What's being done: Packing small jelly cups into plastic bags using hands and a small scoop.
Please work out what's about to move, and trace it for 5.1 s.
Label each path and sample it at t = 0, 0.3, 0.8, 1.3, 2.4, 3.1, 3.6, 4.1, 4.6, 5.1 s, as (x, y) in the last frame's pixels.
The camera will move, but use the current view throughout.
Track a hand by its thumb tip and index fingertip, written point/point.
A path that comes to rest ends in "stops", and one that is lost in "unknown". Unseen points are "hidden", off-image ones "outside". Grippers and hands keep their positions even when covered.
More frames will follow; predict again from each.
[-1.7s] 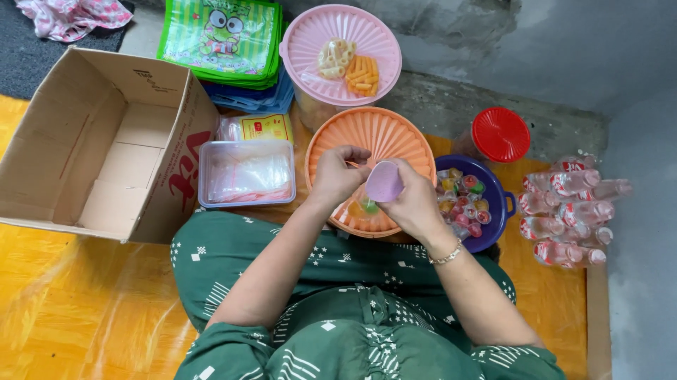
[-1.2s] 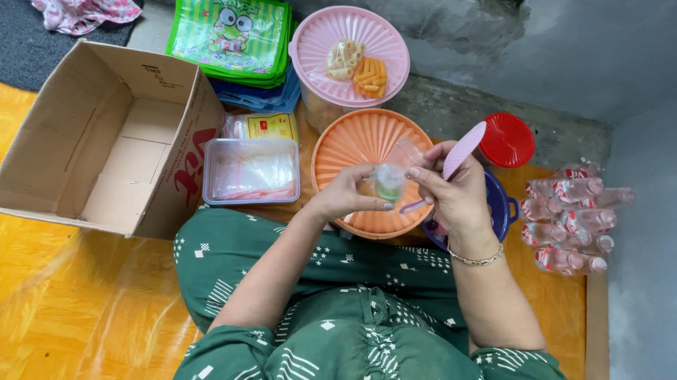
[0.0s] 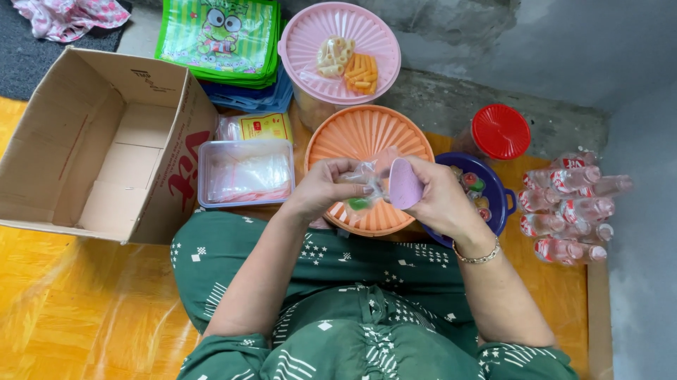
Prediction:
pink plastic scoop: (404, 186) (412, 179) (519, 186) (482, 196) (504, 201) (497, 213) (477, 217) (484, 221) (453, 226) (447, 222)
small clear zip bag with jelly cups: (365, 186) (361, 179) (383, 176) (387, 181) (396, 172) (390, 172) stops
left hand: (375, 193)/(375, 171) (366, 185)/(362, 169) (379, 181)/(374, 170) (381, 187)/(377, 177) (383, 195)/(387, 169) (375, 196)/(380, 168) (363, 171)/(379, 160) (375, 171)/(386, 161) (371, 169)/(382, 160) (370, 168)/(380, 160)
right hand: (370, 199)/(385, 185) (380, 195)/(388, 170) (518, 190)/(532, 179) (487, 196)/(484, 188) (507, 202)/(505, 196) (498, 212)/(498, 200) (454, 211)/(474, 208) (473, 215)/(488, 217) (434, 229)/(449, 218) (424, 219)/(442, 216)

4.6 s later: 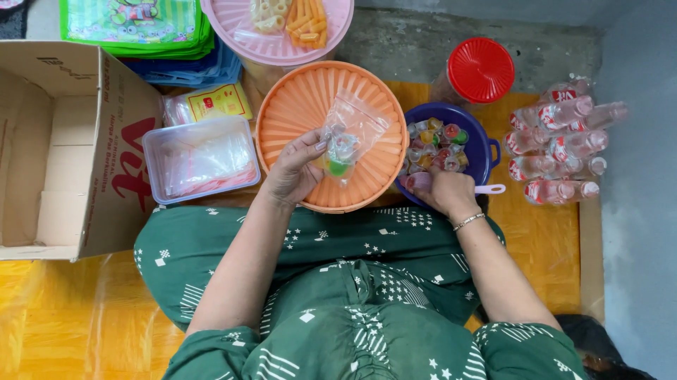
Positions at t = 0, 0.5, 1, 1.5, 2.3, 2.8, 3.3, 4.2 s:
pink plastic scoop: (434, 185) (426, 182) (428, 188) (428, 186) (466, 154) (415, 140) (415, 143) (389, 144)
small clear zip bag with jelly cups: (349, 137) (348, 136) (350, 137) (350, 137) (356, 167) (352, 169) (346, 164) (343, 169)
red jelly cup: hidden hidden hidden hidden (451, 148) (392, 142) (390, 143) (362, 153)
left hand: (326, 142)/(338, 129) (324, 142)/(335, 130) (325, 143)/(336, 131) (324, 142)/(337, 130) (339, 143)/(346, 142) (353, 166)/(352, 153) (351, 159)/(346, 161) (364, 171)/(354, 142)
right hand: (414, 191)/(430, 176) (402, 182)/(422, 176) (422, 185)/(427, 180) (410, 183)/(424, 178) (460, 149)/(470, 157) (396, 147)/(413, 135) (394, 145)/(412, 140) (367, 161)/(390, 137)

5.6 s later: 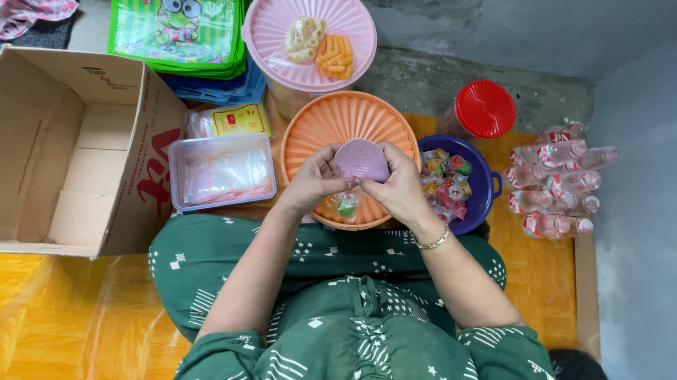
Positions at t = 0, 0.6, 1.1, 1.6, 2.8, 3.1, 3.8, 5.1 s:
pink plastic scoop: (362, 163) (391, 159) (404, 170) (414, 190) (434, 180) (414, 171) (405, 175) (411, 168)
small clear zip bag with jelly cups: (345, 196) (348, 179) (375, 160) (386, 185) (375, 198) (364, 189) stops
red jelly cup: hidden hidden hidden hidden (366, 206) (356, 197) hidden hidden
left hand: (358, 185)/(356, 148) (357, 166)/(353, 144) (376, 159)/(368, 141) (377, 169)/(386, 163) (384, 172)/(387, 183) (371, 168)/(376, 173) (375, 173)/(377, 177) (370, 174)/(371, 170)
right hand: (356, 180)/(364, 155) (366, 180)/(397, 145) (366, 192)/(388, 153) (375, 213)/(386, 173) (392, 185)/(395, 177) (384, 182)/(387, 175) (377, 180)/(378, 174) (378, 177)/(382, 176)

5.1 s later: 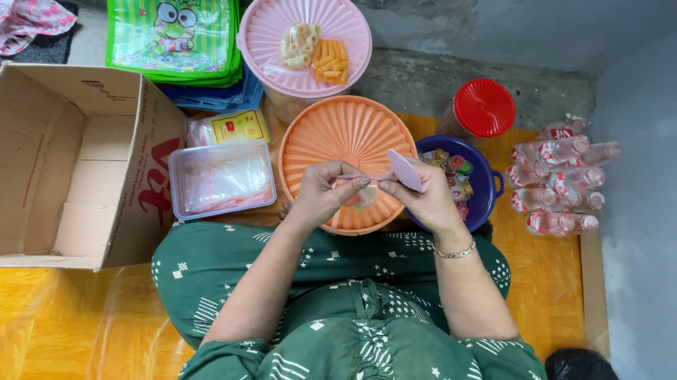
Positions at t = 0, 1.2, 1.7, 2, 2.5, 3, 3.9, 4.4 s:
pink plastic scoop: (407, 174) (409, 177) (400, 179) (405, 179) (398, 182) (400, 181) (384, 184) (380, 177)
left hand: (367, 180)/(367, 177) (377, 190)/(375, 175) (377, 191)/(375, 181) (367, 185)/(365, 179) (373, 189)/(370, 187) (362, 185)/(363, 179) stops
right hand: (375, 184)/(379, 182) (382, 186)/(384, 186) (378, 186)/(380, 186) (382, 189)/(385, 183) (378, 190)/(381, 190) (381, 187)/(385, 190) (361, 194)/(373, 196) (359, 186)/(369, 190)

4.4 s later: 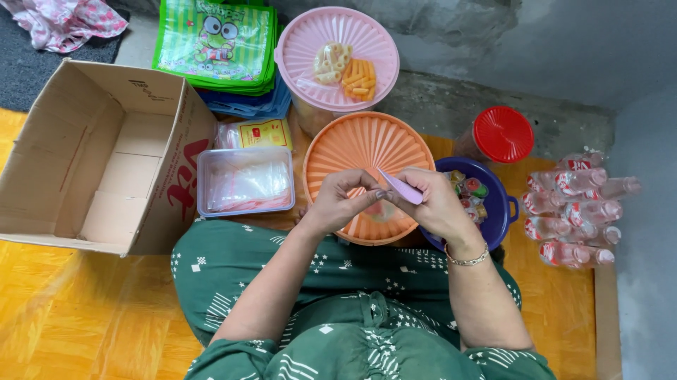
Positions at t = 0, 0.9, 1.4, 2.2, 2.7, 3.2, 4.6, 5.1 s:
pink plastic scoop: (403, 189) (433, 178) (421, 188) (422, 168) (404, 160) (408, 70) (541, 120) (510, 132)
small clear zip bag with jelly cups: (380, 206) (381, 198) (376, 201) (377, 162) (373, 135) (370, 67) (366, 42) (366, 42)
red jelly cup: (373, 208) (370, 204) (368, 209) (368, 178) (368, 151) (373, 77) (364, 45) (364, 45)
left hand: (385, 193)/(384, 192) (377, 172)/(376, 172) (372, 175)/(373, 176) (386, 189)/(377, 171) (367, 152)/(372, 152) (370, 75)/(355, 62) (369, 108)/(366, 105) (382, 184)/(379, 180)
right hand: (382, 196)/(391, 201) (402, 194)/(408, 179) (389, 198)/(395, 192) (397, 174)/(407, 175) (380, 166)/(388, 169) (389, 79)/(396, 81) (528, 126)/(538, 132) (476, 137)/(530, 129)

